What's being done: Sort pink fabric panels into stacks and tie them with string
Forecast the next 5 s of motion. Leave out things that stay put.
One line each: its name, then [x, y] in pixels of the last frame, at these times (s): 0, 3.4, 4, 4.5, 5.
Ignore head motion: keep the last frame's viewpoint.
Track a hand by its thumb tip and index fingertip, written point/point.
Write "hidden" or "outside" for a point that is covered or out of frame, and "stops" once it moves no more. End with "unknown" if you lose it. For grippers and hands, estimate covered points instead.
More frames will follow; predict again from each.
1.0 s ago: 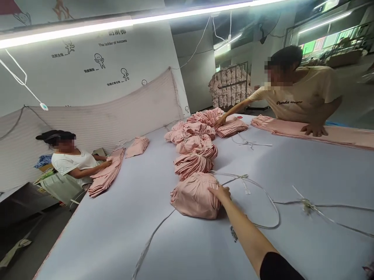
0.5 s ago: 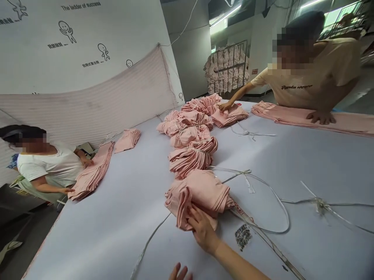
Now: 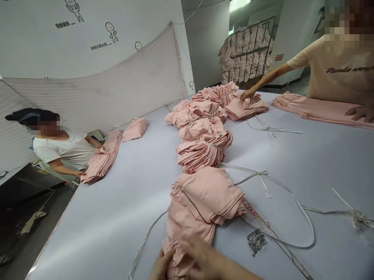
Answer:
pink pants with dark piping: [196, 214] [219, 270] stops
pink pants with dark piping: hidden [208, 194] [197, 207] [192, 210] [190, 211]
left hand: [175, 247]/[173, 240] [173, 217]/[177, 212] [179, 230]/[173, 225] [169, 231]/[166, 227] [170, 235]/[166, 229]
right hand: [189, 260]/[182, 245] [194, 221]/[187, 214] [221, 188]/[223, 188] [215, 187]/[220, 186] [209, 181]/[208, 182]

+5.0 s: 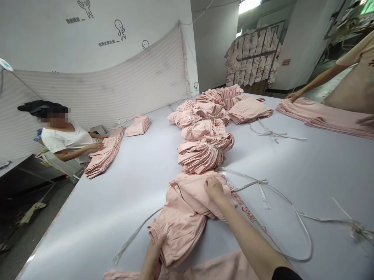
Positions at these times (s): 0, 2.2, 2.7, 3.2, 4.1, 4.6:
pink pants with dark piping: [188, 210] [178, 224] [171, 229] outside outside outside
left hand: [167, 232]/[164, 227] [153, 247]/[151, 235] [130, 249]/[130, 231] outside outside outside

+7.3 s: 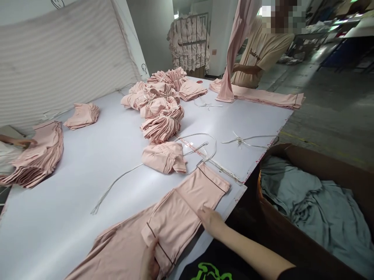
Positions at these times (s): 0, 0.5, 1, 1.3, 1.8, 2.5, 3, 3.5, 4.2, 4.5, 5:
pink pants with dark piping: [152, 237] [151, 239] [162, 219] [167, 216] [169, 206] [181, 222] stops
pink pants with dark piping: [164, 157] [164, 157] [164, 157] [164, 157] [164, 157] [164, 161] [164, 165] [147, 173] outside outside outside
left hand: [157, 231]/[158, 229] [157, 231]/[160, 228] [200, 189]/[203, 186] [189, 209]/[187, 202] unknown
right hand: [203, 218]/[199, 216] [216, 207]/[212, 199] [204, 199]/[203, 187] [215, 182]/[213, 180] [205, 169]/[204, 170] [176, 155]/[179, 158] [170, 157]/[171, 157] [164, 141]/[162, 139] [149, 234]/[149, 224] [137, 242]/[139, 231] [142, 240]/[147, 229]

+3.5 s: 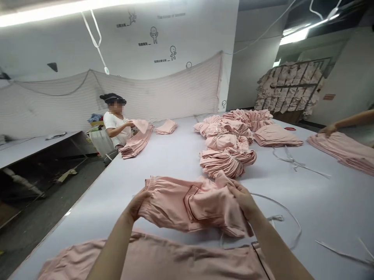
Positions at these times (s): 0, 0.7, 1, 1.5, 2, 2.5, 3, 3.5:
pink pants with dark piping: [193, 204] outside outside outside outside outside outside outside
left hand: [154, 195]/[158, 185] outside/[42, 272] outside/[38, 267] outside/[40, 271] outside/[36, 274] [10, 267]/[31, 250] outside/[42, 272] [38, 279]/[47, 270]
right hand: [227, 185]/[223, 179] [168, 279]/[171, 264] [154, 272]/[159, 257] [157, 272]/[166, 264] outside/[163, 272] [150, 256]/[164, 241] [170, 279]/[176, 271] [180, 277]/[185, 265]

